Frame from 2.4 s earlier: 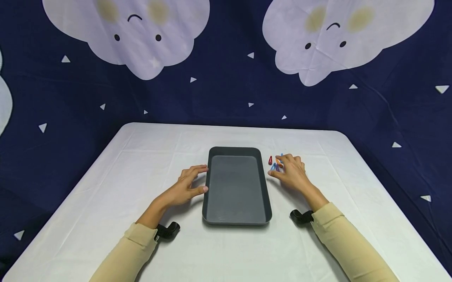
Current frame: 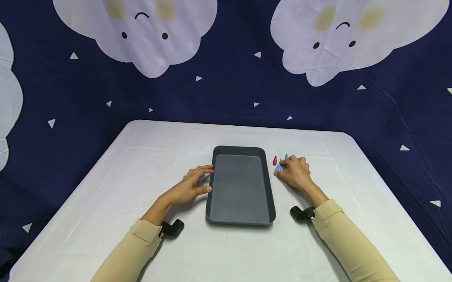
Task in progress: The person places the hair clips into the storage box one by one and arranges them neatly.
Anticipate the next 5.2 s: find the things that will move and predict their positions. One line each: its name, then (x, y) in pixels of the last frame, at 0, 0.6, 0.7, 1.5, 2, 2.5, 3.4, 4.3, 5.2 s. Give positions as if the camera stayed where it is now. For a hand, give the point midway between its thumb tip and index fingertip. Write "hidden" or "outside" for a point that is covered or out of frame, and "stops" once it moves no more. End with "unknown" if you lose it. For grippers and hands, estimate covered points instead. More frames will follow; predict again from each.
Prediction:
light blue hair clip: (278, 168) (275, 162) (274, 160) (251, 151) (235, 152) (225, 157) (218, 164) (217, 168) (217, 168)
right hand: (279, 167) (276, 161) (275, 159) (251, 152) (235, 152) (225, 156) (218, 163) stops

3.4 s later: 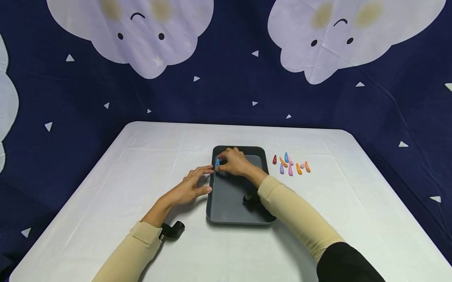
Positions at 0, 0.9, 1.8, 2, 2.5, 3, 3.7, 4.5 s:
right hand: (217, 164) (215, 169) (216, 166) (218, 163) (233, 152) (252, 152) (273, 157) (282, 165)

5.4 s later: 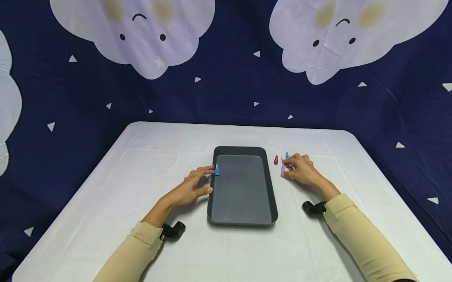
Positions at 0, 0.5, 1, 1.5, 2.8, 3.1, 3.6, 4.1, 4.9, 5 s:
purple hair clip: (282, 168) (282, 169) (283, 169) (280, 164) (255, 151) (247, 151) (236, 152) (229, 156) (222, 166) (222, 167)
right hand: (283, 168) (283, 168) (284, 168) (281, 162) (255, 151) (247, 151) (236, 152) (228, 156) (222, 166) (221, 167)

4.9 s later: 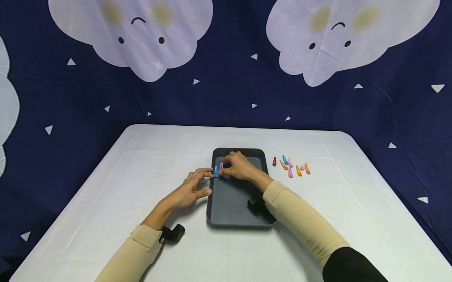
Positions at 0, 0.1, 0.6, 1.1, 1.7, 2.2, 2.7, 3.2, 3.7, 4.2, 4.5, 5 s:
right hand: (220, 168) (220, 168) (219, 171) (219, 172) (219, 172) (219, 171) (223, 163) (235, 152) (252, 145) (266, 147) (272, 150) (275, 154)

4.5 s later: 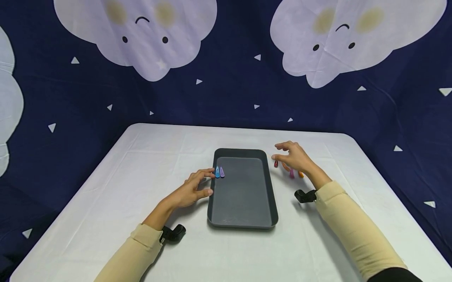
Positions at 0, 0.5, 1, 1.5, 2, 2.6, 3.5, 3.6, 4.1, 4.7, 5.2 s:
red hair clip: (276, 164) (276, 164) (276, 164) (276, 162) (276, 162) (276, 162) (274, 151) (272, 150) (260, 146) (242, 150) (233, 157)
right hand: (274, 151) (277, 155) (277, 159) (277, 161) (277, 161) (277, 162) (273, 152) (272, 150) (260, 146) (241, 150) (232, 157)

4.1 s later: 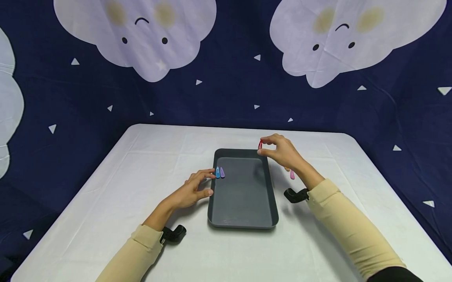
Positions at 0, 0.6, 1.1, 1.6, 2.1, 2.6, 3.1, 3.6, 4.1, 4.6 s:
red hair clip: (260, 146) (242, 150) (232, 157) (229, 163) (228, 168) (227, 170) stops
right hand: (260, 146) (241, 150) (232, 158) (228, 163) (227, 168) stops

